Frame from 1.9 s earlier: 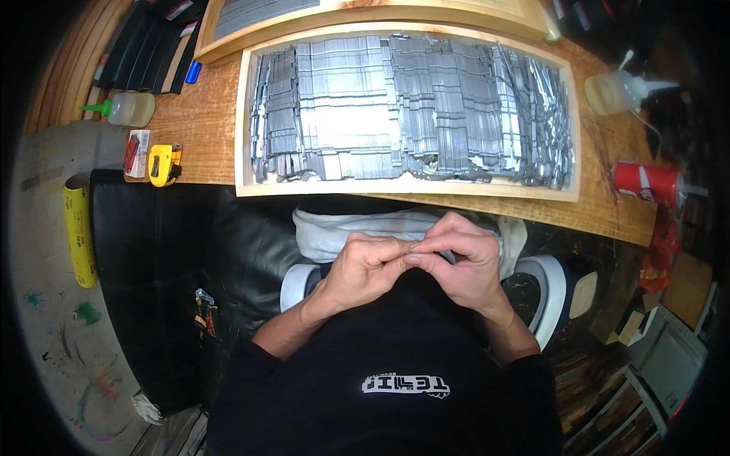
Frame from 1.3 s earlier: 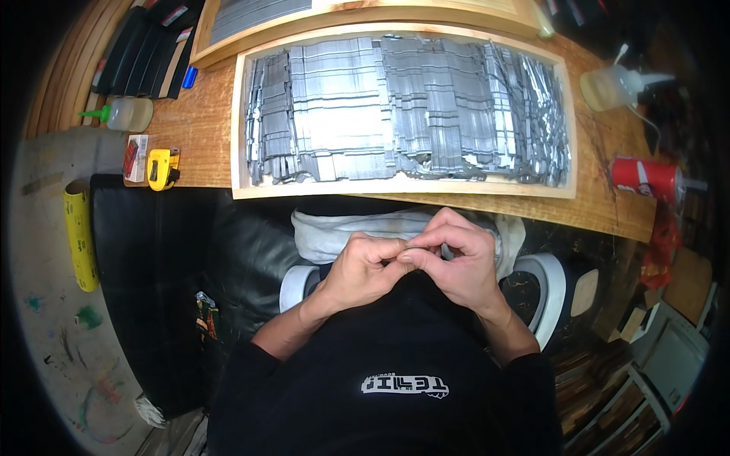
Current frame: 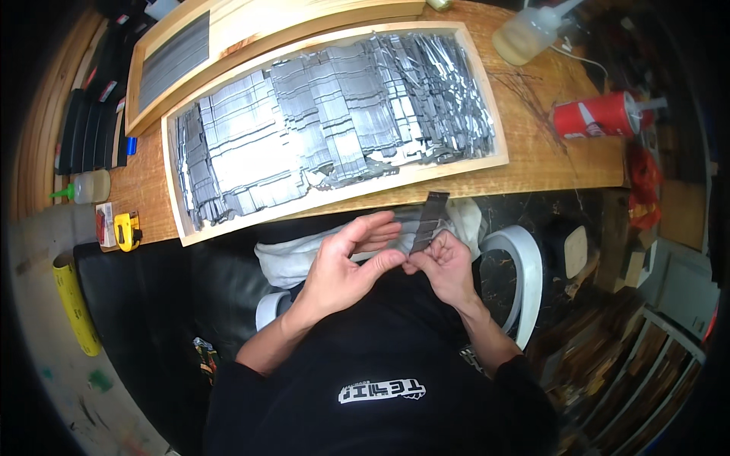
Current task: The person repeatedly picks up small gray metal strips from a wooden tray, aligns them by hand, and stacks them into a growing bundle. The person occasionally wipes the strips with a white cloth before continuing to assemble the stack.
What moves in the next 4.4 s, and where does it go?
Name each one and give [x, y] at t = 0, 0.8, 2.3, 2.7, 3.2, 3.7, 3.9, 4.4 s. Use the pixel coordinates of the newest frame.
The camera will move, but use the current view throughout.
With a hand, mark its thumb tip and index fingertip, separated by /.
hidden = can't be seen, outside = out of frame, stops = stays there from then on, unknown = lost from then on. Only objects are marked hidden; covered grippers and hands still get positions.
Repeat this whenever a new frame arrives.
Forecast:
bundle of gray metal strips: [428, 226] [392, 253] [300, 207] [307, 211] [340, 224] [385, 250] [383, 255] [384, 260]
left hand: [400, 261]/[392, 212] [400, 241]/[405, 237] [278, 201]/[288, 129] [284, 207]/[294, 133] [328, 226]/[332, 203] [394, 237]/[399, 232] [392, 244]/[397, 239] [396, 252]/[399, 247]
right hand: [409, 257]/[431, 255] [393, 301]/[416, 297] [346, 293]/[371, 275] [355, 296]/[375, 275] [360, 284]/[391, 278] [387, 313]/[385, 299] [381, 318]/[375, 305] [399, 305]/[403, 289]

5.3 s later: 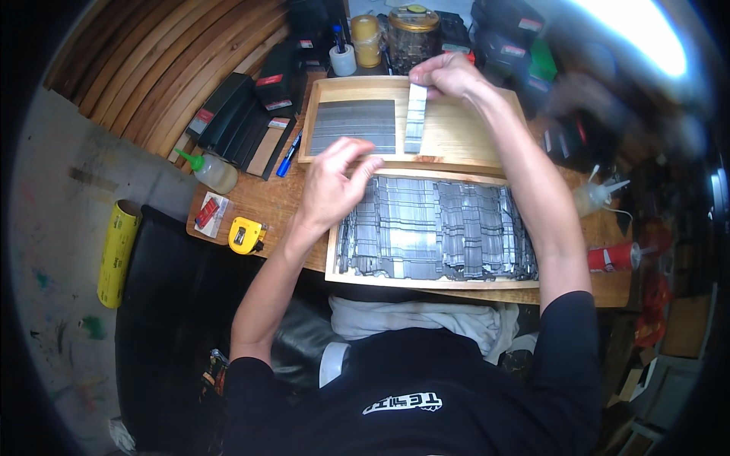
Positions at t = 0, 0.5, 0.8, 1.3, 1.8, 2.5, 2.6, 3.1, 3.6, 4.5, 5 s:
bundle of gray metal strips: [415, 117] [400, 125] [399, 124] [399, 125] hidden hidden hidden hidden hidden hidden hidden
few thin metal strips: hidden hidden hidden hidden hidden hidden hidden hidden hidden [439, 214] [452, 228]
left hand: [379, 160]/[373, 146] [417, 178]/[422, 155] [409, 171]/[413, 156] [406, 167]/[409, 156] [405, 165]/[406, 154] [366, 166]/[360, 154] [411, 213]/[408, 198] [444, 262]/[447, 249] [454, 242]/[453, 226] [442, 211]/[449, 208] [453, 222]/[458, 218]
right hand: [411, 73]/[410, 73] [398, 94]/[403, 92] [394, 106]/[406, 109] [401, 107]/[412, 115] [371, 122]/[377, 125] [544, 236]/[544, 229] [542, 245]/[543, 239] [510, 224]/[513, 223] [520, 223]/[521, 225] [496, 258]/[495, 248] [489, 275]/[482, 241]

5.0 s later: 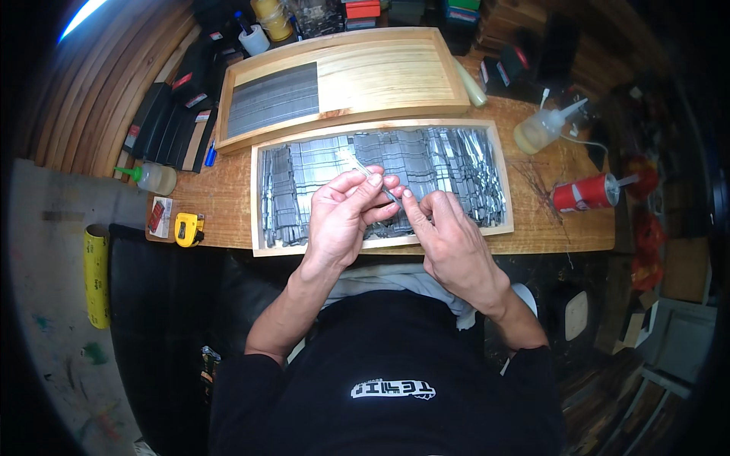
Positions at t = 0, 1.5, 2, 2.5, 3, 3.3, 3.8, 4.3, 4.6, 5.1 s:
few thin metal strips: [374, 181] [348, 187] [319, 196] [367, 191] [424, 213] [480, 161] [467, 154] hidden hidden hidden
left hand: [371, 175]/[381, 169] [331, 167]/[342, 164] [306, 172]/[320, 167] [358, 185]/[369, 178] [418, 193]/[418, 182] [458, 204]/[437, 154] [459, 201]/[439, 151] [458, 201]/[438, 151] [460, 194]/[447, 149] [474, 148]/[479, 140]
right hand: [426, 228]/[408, 191] [404, 232]/[408, 231] [401, 216]/[407, 215] [446, 218]/[446, 211] [457, 219]/[455, 211] [515, 179]/[513, 174] [504, 163]/[500, 157] [490, 157]/[487, 151] [488, 157]/[486, 152] [500, 169]/[497, 163]

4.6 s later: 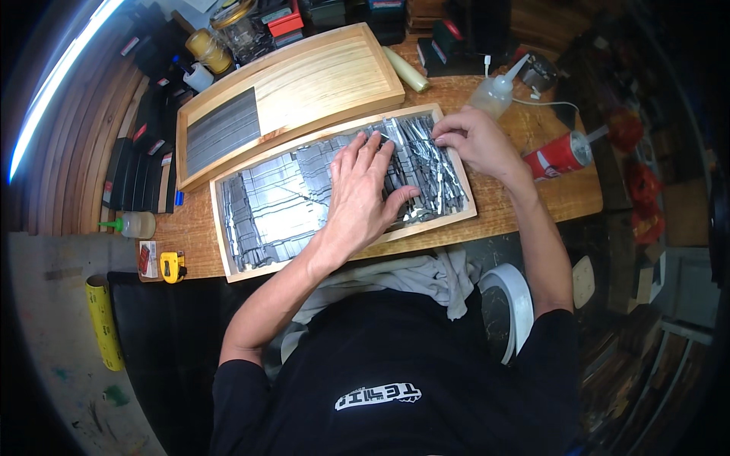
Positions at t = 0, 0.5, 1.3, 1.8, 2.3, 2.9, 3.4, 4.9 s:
bundle of gray metal strips: hidden [413, 173] [349, 237] [333, 276] [323, 268] [319, 254] [324, 243] [326, 248]
left hand: [412, 187]/[389, 144] [414, 137]/[422, 127] [342, 219]/[357, 205] [319, 263]/[331, 239] [307, 252]/[320, 230] [303, 235]/[318, 222] [313, 220]/[333, 208] [311, 223]/[329, 214]
right hand: [438, 142]/[435, 137] [450, 152]/[446, 146] [390, 253]/[389, 240] [376, 327]/[364, 312] [363, 322]/[352, 308] [435, 209]/[450, 216] [453, 210]/[455, 220] [446, 211]/[451, 206]

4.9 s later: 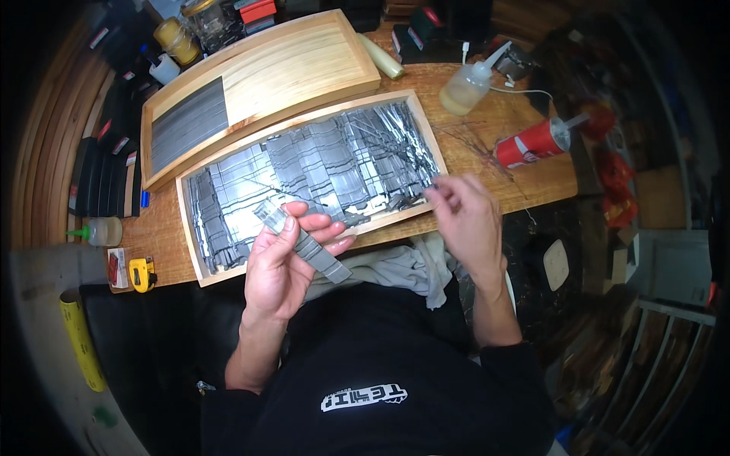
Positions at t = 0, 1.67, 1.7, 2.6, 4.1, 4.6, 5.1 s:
bundle of gray metal strips: [303, 243] [310, 241] [310, 241] [318, 244] [319, 239] [326, 240] [330, 240]
left hand: [286, 217]/[305, 206] [296, 217]/[314, 205] [298, 217]/[315, 206] [309, 219]/[326, 211] [310, 212]/[329, 202] [311, 211]/[329, 195] [322, 217]/[337, 199]
right hand: [426, 198]/[430, 194] [414, 209]/[416, 210] [419, 204]/[422, 204] [430, 192]/[438, 196] [424, 218]/[429, 220] [381, 261]/[390, 263] [379, 264]/[388, 256]

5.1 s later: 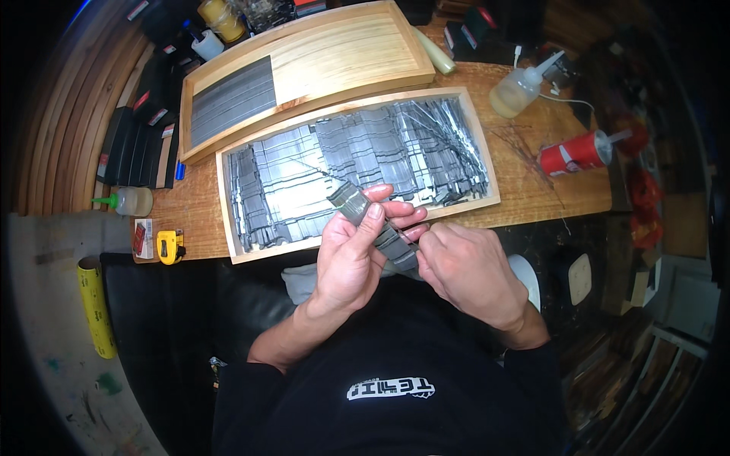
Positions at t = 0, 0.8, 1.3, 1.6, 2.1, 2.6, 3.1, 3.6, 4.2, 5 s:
bundle of gray metal strips: [375, 227] [418, 290] [409, 277] [407, 283] [408, 292] [410, 294] [411, 298] [408, 289] [406, 278] [410, 273]
left hand: [371, 203]/[387, 187] [418, 271]/[435, 264] [413, 263]/[418, 258] [414, 270]/[416, 262] [414, 282]/[418, 265] [418, 282]/[421, 273] [419, 286]/[422, 278] [413, 273]/[417, 264] [416, 277]/[421, 263] [416, 263]/[419, 262]
right hand: [421, 256]/[432, 249] [418, 345]/[415, 332] [407, 328]/[405, 318] [430, 318]/[432, 307] [526, 255]/[477, 240] [530, 251]/[474, 244] [523, 240]/[469, 238] [431, 304]/[441, 284] [405, 328]/[403, 318] [464, 259]/[471, 252]

